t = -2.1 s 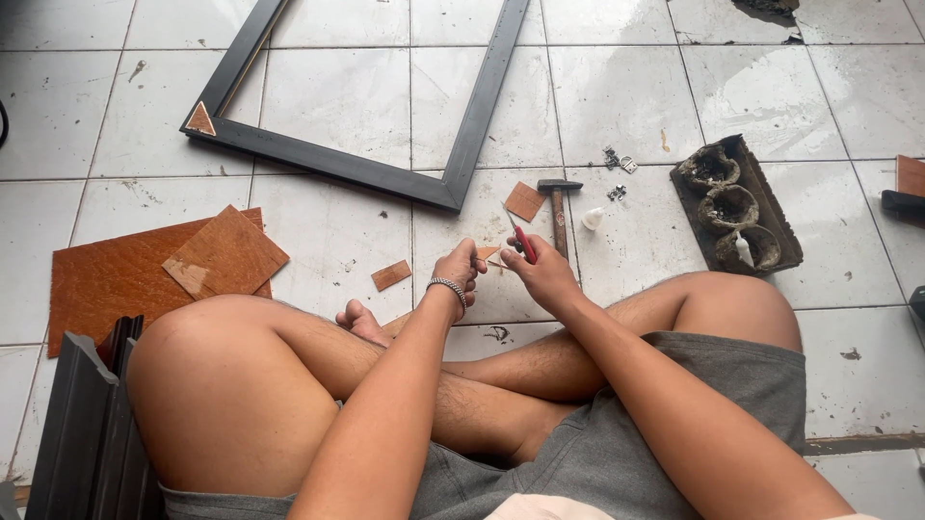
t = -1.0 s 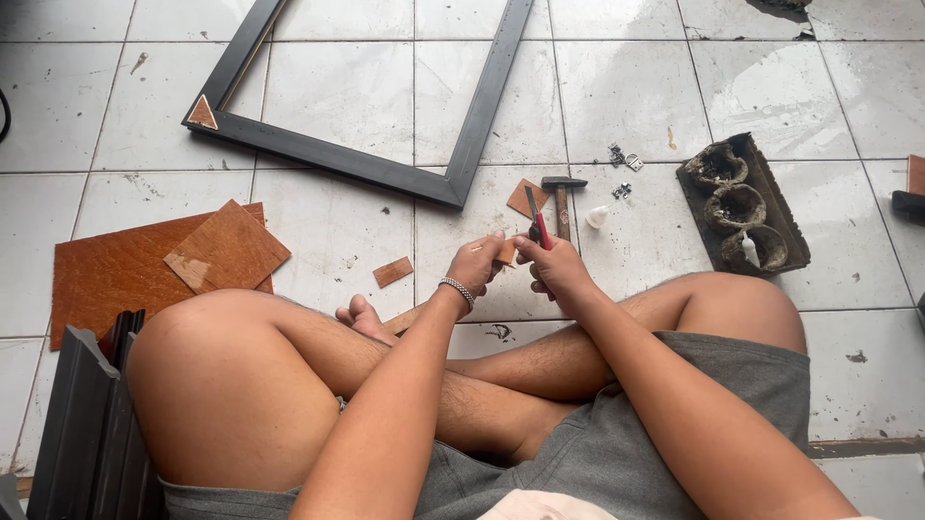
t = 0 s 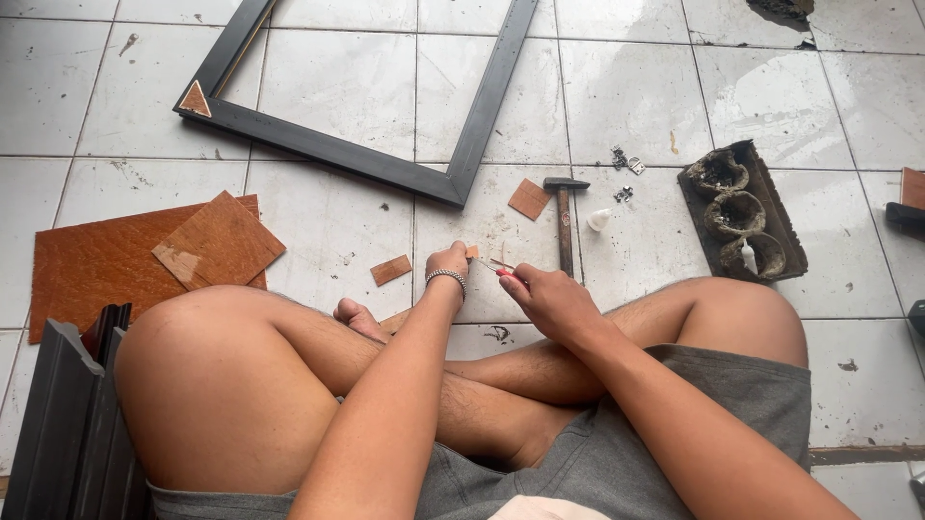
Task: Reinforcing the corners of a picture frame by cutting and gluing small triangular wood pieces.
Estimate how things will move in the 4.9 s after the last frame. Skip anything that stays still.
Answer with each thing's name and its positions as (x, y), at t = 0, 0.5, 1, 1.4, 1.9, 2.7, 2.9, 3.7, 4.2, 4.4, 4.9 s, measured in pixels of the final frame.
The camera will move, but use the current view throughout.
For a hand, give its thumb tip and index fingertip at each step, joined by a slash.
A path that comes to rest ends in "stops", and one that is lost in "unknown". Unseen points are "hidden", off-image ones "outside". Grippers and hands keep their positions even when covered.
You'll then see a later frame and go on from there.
red utility knife: (504, 270) (504, 272) (504, 271) (505, 265) (506, 273) (506, 272) (504, 267) (505, 268) (567, 231) (557, 241) (539, 249)
small triangular wood piece: (471, 251) (471, 256) (473, 253) (476, 258) (476, 258) (478, 260) (479, 263) (479, 263) (504, 244) (485, 234) (499, 244)
left hand: (467, 252)/(472, 261) (467, 255)/(473, 264) (467, 256)/(474, 264) (470, 257)/(477, 266) (471, 259)/(473, 268) (475, 262)/(476, 273) (475, 263)/(479, 272) (475, 259)/(481, 271) (520, 253)/(508, 249) (500, 246)/(485, 236) (500, 248)/(494, 250)
right hand: (506, 275)/(516, 286) (505, 277)/(516, 295) (503, 276)/(517, 294) (503, 264)/(518, 284) (504, 275)/(520, 297) (504, 275)/(520, 295) (505, 267)/(518, 290) (506, 268)/(520, 287) (533, 238)/(538, 248) (534, 242)/(534, 259) (520, 265)/(522, 268)

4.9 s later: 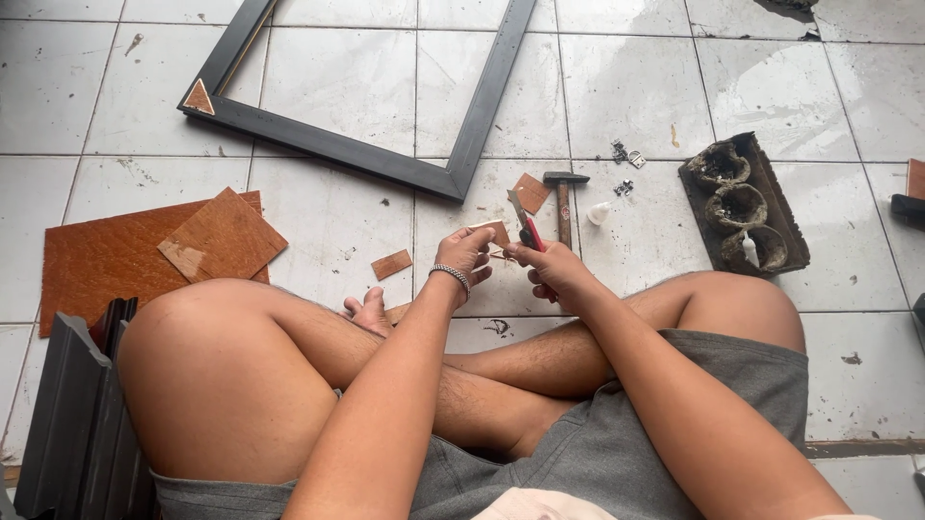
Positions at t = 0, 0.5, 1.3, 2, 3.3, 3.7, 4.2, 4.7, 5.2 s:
red utility knife: (532, 235) (503, 262) (512, 264) (513, 271) (501, 266) (500, 266) (500, 260) (499, 265) (495, 266)
small triangular wood piece: (493, 231) (467, 239) stops
left hand: (493, 235)/(488, 237) (457, 245)/(468, 253) (460, 240)/(473, 249) (458, 241)/(467, 251) (460, 240)/(472, 248) (461, 241)/(473, 249) stops
right hand: (513, 252)/(515, 255) (501, 256)/(508, 283) (502, 259)/(513, 282) (504, 264)/(520, 290) (495, 269)/(511, 271) (494, 270)/(511, 276) (496, 261)/(514, 275) (491, 268)/(509, 280) (487, 268)/(505, 280)

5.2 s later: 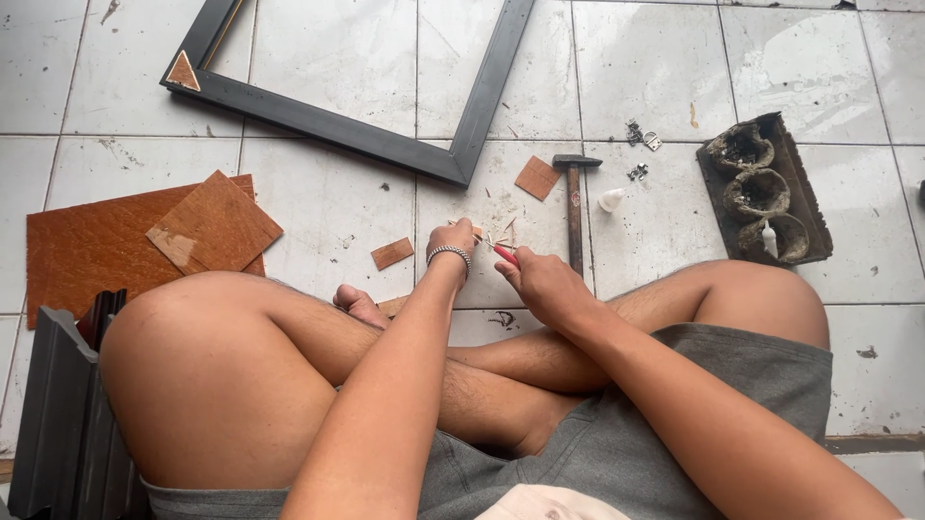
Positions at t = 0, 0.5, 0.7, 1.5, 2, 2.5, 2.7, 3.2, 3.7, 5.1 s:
red utility knife: (506, 254) (500, 245) (500, 248) (523, 254) (535, 261) stops
small triangular wood piece: (476, 231) (477, 231) (474, 232) (500, 210) (518, 196) (437, 132) (450, 153) (453, 134) (457, 142) (425, 133)
small white glue bottle: (611, 199) (611, 199) (611, 199) (611, 199) (611, 199) (627, 173) (574, 165) (514, 156) (486, 120) (471, 147)
left hand: (472, 231)/(476, 241) (473, 231)/(483, 243) (470, 231)/(481, 241) (498, 207)/(499, 228) (522, 209)/(512, 221) (428, 154)/(426, 164) (429, 164)/(428, 166) (453, 143)/(430, 128) (449, 154)/(452, 136) (421, 143)/(415, 131)
right hand: (500, 260)/(518, 272) (496, 251)/(514, 261) (498, 253)/(514, 264) (529, 226)/(539, 225) (671, 177)/(643, 204) (612, 177)/(615, 174) (562, 166)/(562, 162) (501, 157)/(498, 151) (476, 128)/(480, 115) (463, 150)/(470, 157)

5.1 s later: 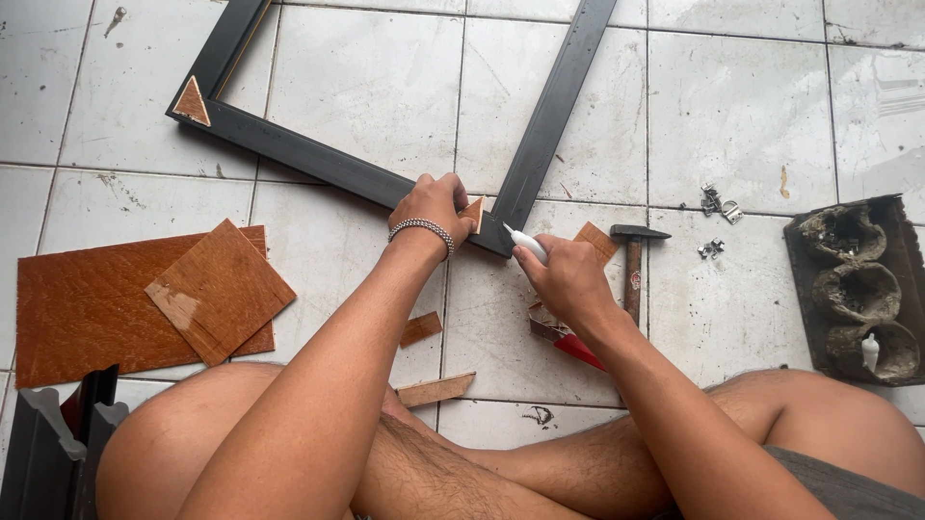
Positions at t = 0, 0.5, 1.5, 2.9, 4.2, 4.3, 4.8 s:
small triangular wood piece: (473, 214) (472, 214) (474, 213) (464, 191) (508, 225) (507, 225) (499, 230)
small white glue bottle: (528, 246) (537, 247) (522, 254) (509, 258) (593, 221) (593, 221) (613, 203)
left hand: (467, 225)/(461, 210) (467, 225)/(460, 210) (464, 222)/(462, 209) (465, 202)/(452, 176) (505, 242)/(502, 196) (505, 242)/(501, 196) (467, 207)/(448, 172)
right hand: (518, 250)/(524, 252) (528, 254)/(534, 259) (509, 254)/(520, 268) (500, 256)/(510, 276) (586, 233)/(565, 242) (587, 232)/(568, 242) (603, 212)/(613, 198)

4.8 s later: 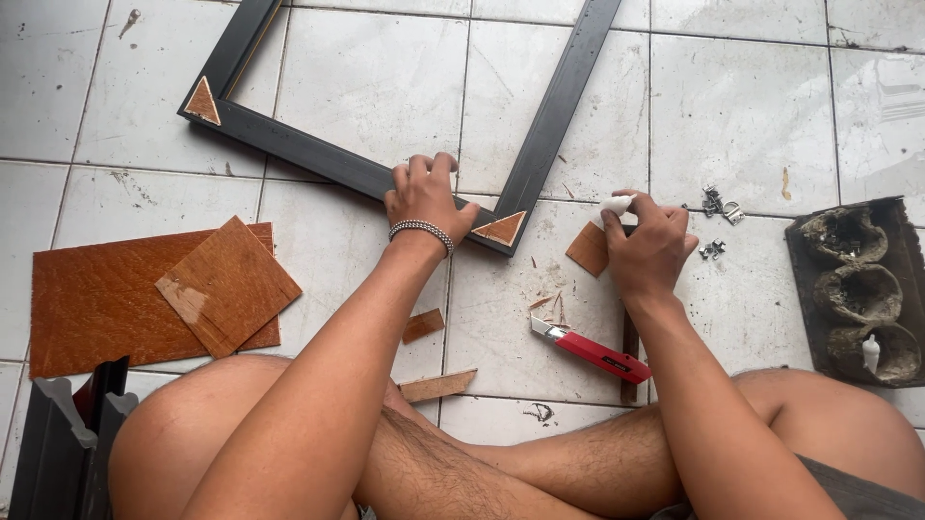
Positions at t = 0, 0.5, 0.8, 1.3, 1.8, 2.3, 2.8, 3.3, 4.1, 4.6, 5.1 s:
black picture frame: (413, 40) (413, 40) (413, 40) (413, 40) (413, 40) (430, 24) (458, 10) (483, 81) (496, 61) (580, 57) (466, 88)
small triangular wood piece: (503, 230) (506, 229) (499, 230) (497, 229) (497, 227) (501, 231) (521, 238) (555, 283) (531, 284) (333, 169) (80, 29)
left hand: (471, 207)/(453, 172) (485, 227)/(452, 171) (483, 227)/(447, 169) (477, 224)/(425, 176) (470, 227)/(422, 172) (498, 246)/(481, 184) (496, 263)/(501, 220) (555, 307)/(511, 272) (520, 302)/(494, 301) (240, 215)/(300, 220) (412, 181)/(408, 178)
right hand: (606, 213)/(616, 198) (590, 237)/(599, 221) (490, 274)/(507, 222) (493, 266)/(509, 220) (490, 267)/(501, 224) (503, 257)/(511, 217) (574, 253)/(575, 242) (557, 279)/(558, 279) (590, 204)/(611, 181) (765, 107)/(744, 116) (632, 289)/(601, 293)

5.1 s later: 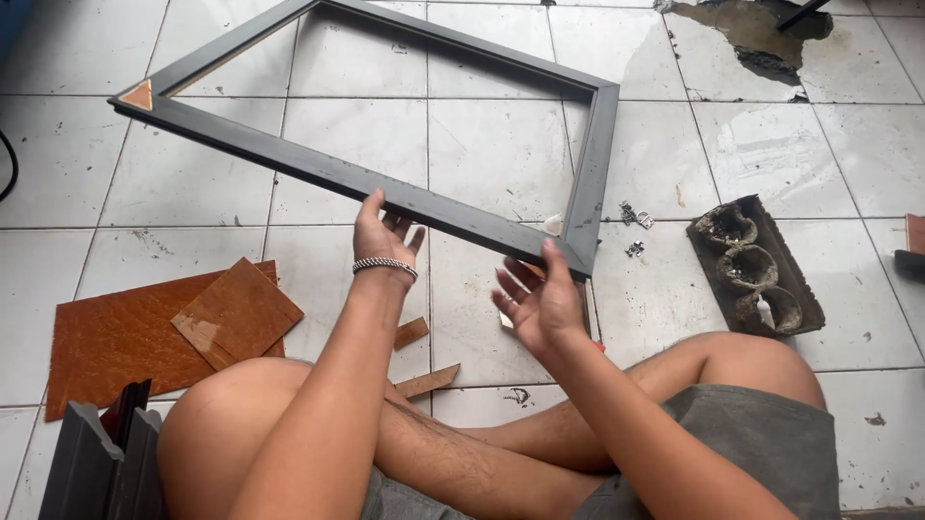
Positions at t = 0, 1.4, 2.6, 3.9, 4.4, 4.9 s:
black picture frame: (412, 116) (377, 93) stops
red utility knife: hidden (535, 330) (551, 258) (506, 275) (544, 313) (540, 268)
small triangular wood piece: (139, 97) (171, 77) (171, 77) (171, 77) (171, 77) hidden
small square wood piece: hidden (491, 283) (496, 278) (495, 267) (495, 274) (500, 259)
left hand: (380, 184)/(377, 192) (472, 281)/(463, 280) (476, 287)/(486, 273) (486, 277)/(479, 271) (491, 289)/(485, 274) (491, 270)/(491, 238)
right hand: (549, 238)/(531, 252) (518, 313)/(517, 285) (544, 261)/(535, 277) (509, 284)/(519, 297) (533, 317)/(540, 338) (530, 274)/(530, 290)

